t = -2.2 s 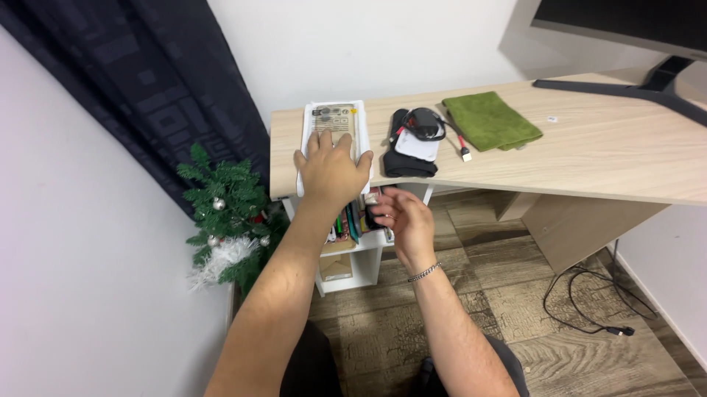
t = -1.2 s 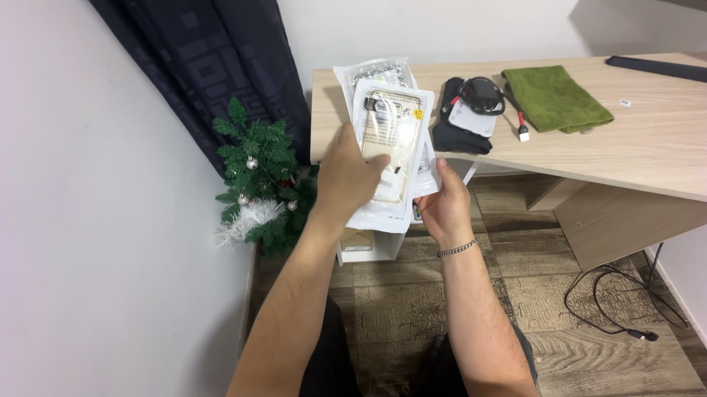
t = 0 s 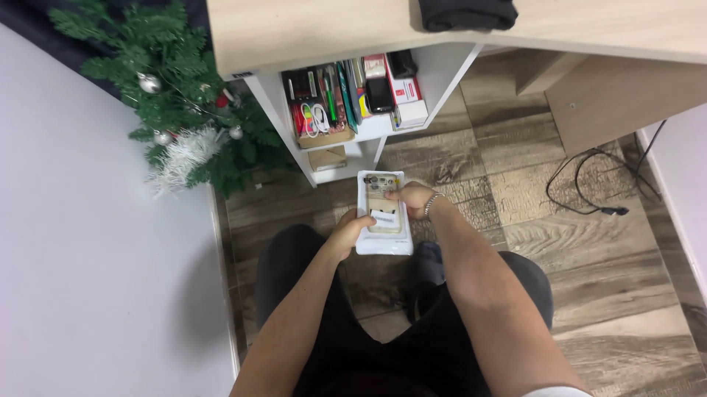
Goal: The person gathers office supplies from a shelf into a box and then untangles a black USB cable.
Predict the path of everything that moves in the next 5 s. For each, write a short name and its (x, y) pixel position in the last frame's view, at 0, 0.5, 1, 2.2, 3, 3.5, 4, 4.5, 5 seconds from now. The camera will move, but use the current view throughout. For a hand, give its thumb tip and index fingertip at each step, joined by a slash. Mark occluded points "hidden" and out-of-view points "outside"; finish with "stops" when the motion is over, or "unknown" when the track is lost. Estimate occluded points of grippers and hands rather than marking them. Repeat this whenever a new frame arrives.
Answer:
stack of phone cases in white plastic packets: (382, 212) (354, 178) (364, 159) stops
white phone case with black pouch: (467, 13) (467, 13) (467, 13) (467, 13) (467, 13) (467, 13) outside outside outside
left hand: (386, 217)/(373, 206) (356, 180)/(343, 180) (370, 173)/(356, 167) (373, 173)/(359, 155) (370, 166)/(369, 168) (414, 130)/(407, 141) outside outside outside
right hand: (376, 197)/(386, 195) (373, 178)/(382, 172) (385, 181)/(382, 173) (384, 180)/(384, 176) (380, 165)/(377, 166) (432, 109)/(429, 110) outside outside outside

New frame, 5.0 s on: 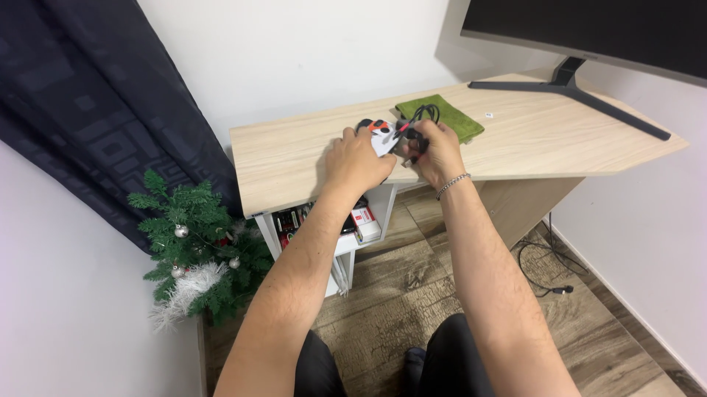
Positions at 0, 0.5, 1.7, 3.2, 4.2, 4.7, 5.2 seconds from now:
white phone case with black pouch: (381, 140) (379, 145) (368, 221) (322, 292) (303, 286) stops
black USB cable with red ends: (423, 116) (404, 124) (412, 240) (344, 304) hidden hidden hidden
black charger plug: (416, 138) (406, 147) (401, 225) (342, 291) hidden hidden hidden
left hand: (390, 158)/(371, 137) (383, 169)/(360, 138) (368, 253)/(349, 211) (319, 294)/(309, 296) (290, 311)/(282, 311) (293, 310)/(289, 309) (297, 309)/(295, 309)
right hand: (409, 127)/(417, 127) (390, 135)/(401, 127) (400, 233)/(390, 226) (328, 299)/(336, 305) (309, 268)/(310, 270) (314, 273)/(315, 275) (316, 273)/(314, 272)

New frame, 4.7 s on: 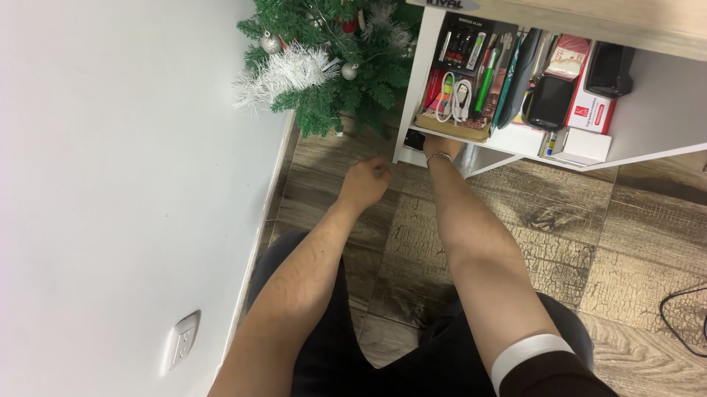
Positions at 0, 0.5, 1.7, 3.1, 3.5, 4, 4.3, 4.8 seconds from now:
white phone case with black pouch: (415, 140) (418, 140) (423, 135) (445, 149) (434, 140) stops
black USB cable with red ends: hidden hidden (467, 189) (457, 191) (457, 191) (454, 193) (460, 188) (487, 199)
black charger plug: hidden hidden (488, 188) (477, 188) (477, 187) (474, 182) (476, 180) (527, 190)
left hand: (389, 172)/(385, 163) (395, 173)/(392, 168) (451, 134)/(448, 138) (424, 156)/(429, 139) (444, 165)/(448, 160) (464, 178)/(455, 181) (457, 175)/(456, 179) (474, 184)/(482, 183)
right hand: (437, 132)/(435, 134) (438, 132)/(437, 130) (471, 188)/(480, 182) (457, 189)/(466, 183) (455, 190)/(464, 184) (460, 184)/(468, 182) (462, 183)/(467, 175) (494, 191)/(501, 184)

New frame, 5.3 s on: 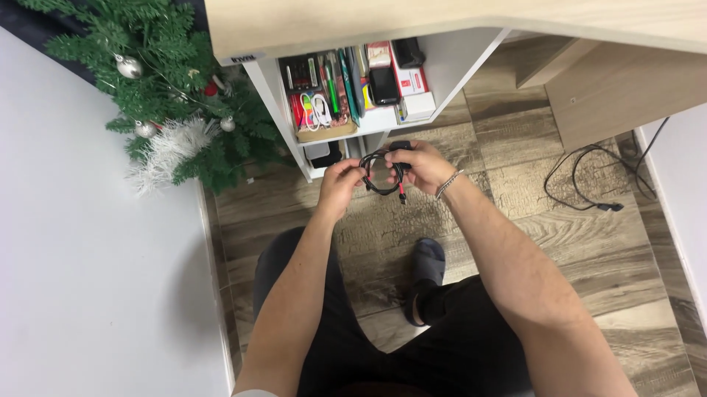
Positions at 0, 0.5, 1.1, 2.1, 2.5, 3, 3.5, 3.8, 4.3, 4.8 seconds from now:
black USB cable with red ends: (381, 173) (380, 170) (373, 171) (374, 163) (380, 160) (385, 156) (381, 155) (378, 153) (366, 158) (381, 155)
black charger plug: (400, 148) (401, 147) (398, 147) (400, 143) (410, 142) (416, 136) (416, 132) (421, 127) (394, 146) (426, 163)
left hand: (366, 170)/(367, 163) (366, 173)/(362, 158) (366, 166)/(358, 156) (358, 157)/(362, 164) (339, 166)/(335, 158) (351, 169)/(357, 159) (366, 165)/(368, 170) (363, 162)/(368, 168) (354, 162)/(362, 176) (364, 146)/(378, 169)
right hand: (384, 154)/(385, 151) (382, 158)/(384, 152) (380, 159)/(379, 153) (385, 156)/(389, 151) (399, 156)/(398, 151) (398, 145)/(403, 145) (389, 128)/(395, 132) (400, 121)/(406, 124) (378, 165)/(377, 156) (396, 182)/(397, 162)

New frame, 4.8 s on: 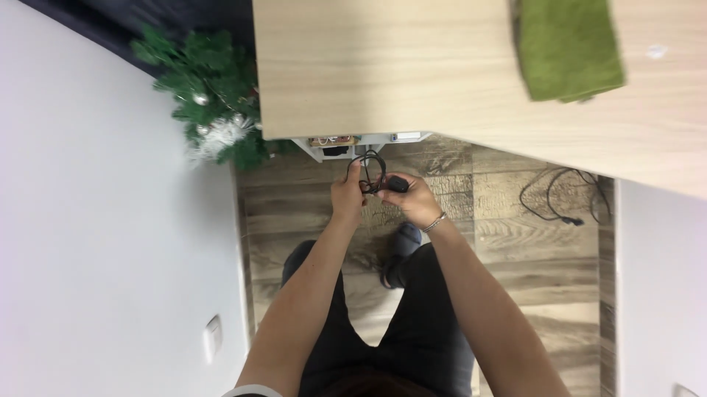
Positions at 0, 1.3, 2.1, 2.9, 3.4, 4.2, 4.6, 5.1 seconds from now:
black USB cable with red ends: (368, 173) outside outside outside outside outside outside outside
black charger plug: (398, 184) outside outside outside outside outside outside outside
left hand: (357, 166)/(365, 181) outside/(594, 378) outside outside unknown
right hand: (374, 195)/(379, 179) outside outside outside outside outside outside outside

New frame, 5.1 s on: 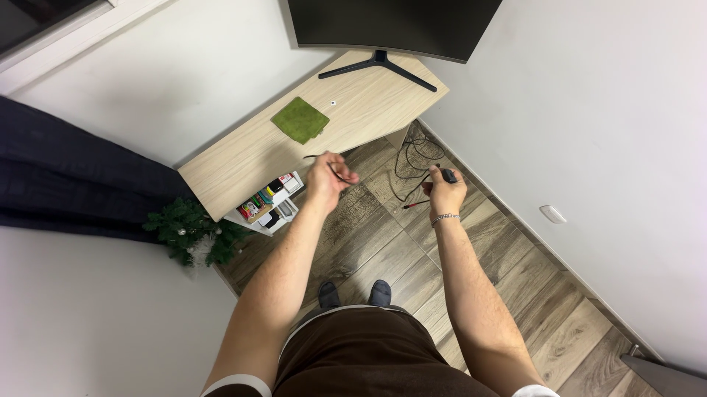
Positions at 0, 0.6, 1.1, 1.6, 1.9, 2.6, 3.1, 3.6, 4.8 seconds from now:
black USB cable with red ends: (370, 185) (383, 189) (363, 195) (371, 185) (379, 174) (368, 172) (371, 189) (346, 198) (350, 174)
black charger plug: (447, 175) (405, 179) (384, 191) (400, 178) (403, 168) (395, 167) (388, 171) (374, 143) (325, 148)
left hand: (325, 151)/(337, 159) (387, 197)/(381, 207) (361, 160)/(369, 160) (375, 167)/(377, 160) (386, 168)/(388, 165) (381, 167)/(381, 166) (374, 173)/(374, 175) (360, 159)/(365, 164) (336, 148)/(336, 153)
right hand: (433, 168)/(437, 172) (390, 163)/(388, 166) (362, 194)/(364, 186) (381, 180)/(387, 174) (396, 177)/(398, 154) (391, 176)/(387, 153) (389, 179)/(379, 155) (376, 164)/(373, 157) (351, 178)/(349, 178)

